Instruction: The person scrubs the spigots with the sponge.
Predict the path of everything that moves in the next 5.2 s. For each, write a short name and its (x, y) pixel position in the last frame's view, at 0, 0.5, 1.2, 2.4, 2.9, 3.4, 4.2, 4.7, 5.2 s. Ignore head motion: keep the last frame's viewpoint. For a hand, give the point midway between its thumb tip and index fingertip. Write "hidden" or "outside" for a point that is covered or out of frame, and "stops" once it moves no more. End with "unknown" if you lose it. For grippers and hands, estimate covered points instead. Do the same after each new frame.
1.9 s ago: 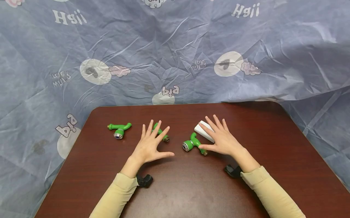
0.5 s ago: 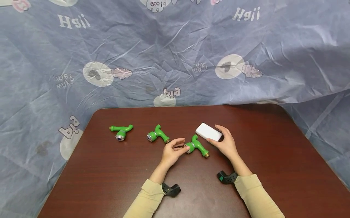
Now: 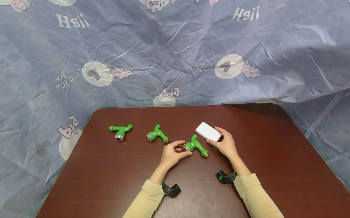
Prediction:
white rectangular sponge: (209, 132) (205, 130) (192, 134) (194, 135) (196, 135) (204, 129) (201, 131) (198, 132) (196, 135)
green plastic spigot: (195, 144) (190, 140) (191, 137) (183, 130) (181, 129) (182, 128) (182, 129) (182, 131) (179, 133)
left hand: (192, 147) (186, 143) (183, 137) (178, 134) (177, 132) (175, 131) (178, 135) (181, 138) (181, 138)
right hand: (216, 134) (212, 133) (201, 140) (204, 139) (206, 140) (212, 134) (208, 136) (205, 139) (205, 141)

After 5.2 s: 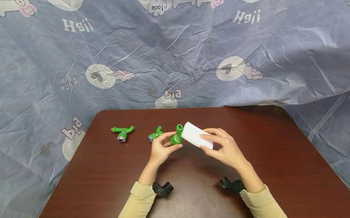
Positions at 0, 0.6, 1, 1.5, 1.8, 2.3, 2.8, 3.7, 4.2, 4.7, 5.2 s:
green plastic spigot: (180, 134) (178, 132) (178, 131) (179, 130) (180, 130) (183, 135) (181, 138) (184, 143) (186, 145) (186, 143) (186, 141)

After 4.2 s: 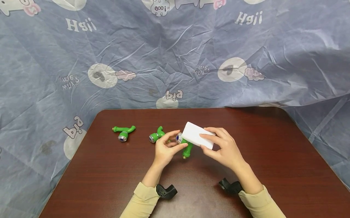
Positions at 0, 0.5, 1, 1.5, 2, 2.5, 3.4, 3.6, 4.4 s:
white rectangular sponge: (198, 136) (201, 136) (202, 136) (200, 137) (201, 135) (202, 137) (203, 136) (205, 133) (198, 135)
green plastic spigot: (187, 145) (188, 143) (187, 142) (183, 142) (183, 142) (186, 144) (186, 140) (186, 139) (180, 139)

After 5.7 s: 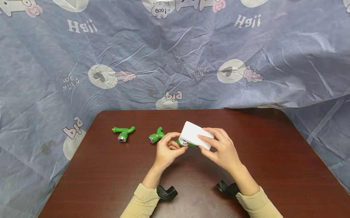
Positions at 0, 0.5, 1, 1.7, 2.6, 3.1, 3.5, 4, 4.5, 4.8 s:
green plastic spigot: (186, 142) (183, 143) (185, 141) (182, 141) (192, 146) (193, 147) (191, 147) (190, 142) (192, 145) (188, 145)
left hand: (188, 142) (187, 141) (186, 139) (185, 138) (189, 148) (189, 149) (188, 146) stops

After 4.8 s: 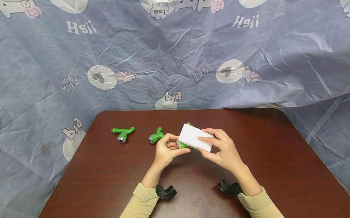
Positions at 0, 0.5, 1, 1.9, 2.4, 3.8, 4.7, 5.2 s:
white rectangular sponge: (196, 137) (200, 135) (209, 132) (197, 136) (197, 139) (201, 133) (204, 131) (200, 134)
green plastic spigot: (188, 145) (190, 142) (189, 139) (190, 147) (180, 142) (181, 139) (187, 133) (187, 141)
left hand: (188, 146) (186, 145) (184, 143) (187, 141) (185, 141) (183, 137) (183, 139) (190, 145)
right hand: (203, 143) (208, 142) (215, 138) (205, 143) (205, 144) (208, 139) (211, 137) (209, 141)

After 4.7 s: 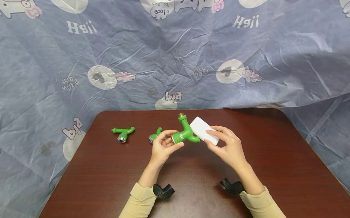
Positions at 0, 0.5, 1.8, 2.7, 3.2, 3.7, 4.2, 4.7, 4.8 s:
white rectangular sponge: (205, 131) (201, 134) (213, 125) stops
green plastic spigot: (187, 133) (188, 141) (190, 140) (187, 131) stops
left hand: (183, 139) (190, 145) (191, 146) (188, 136) (188, 135) (186, 132) (164, 126) (156, 134) (157, 135)
right hand: (212, 137) (210, 141) (221, 131) (223, 129) (222, 130) stops

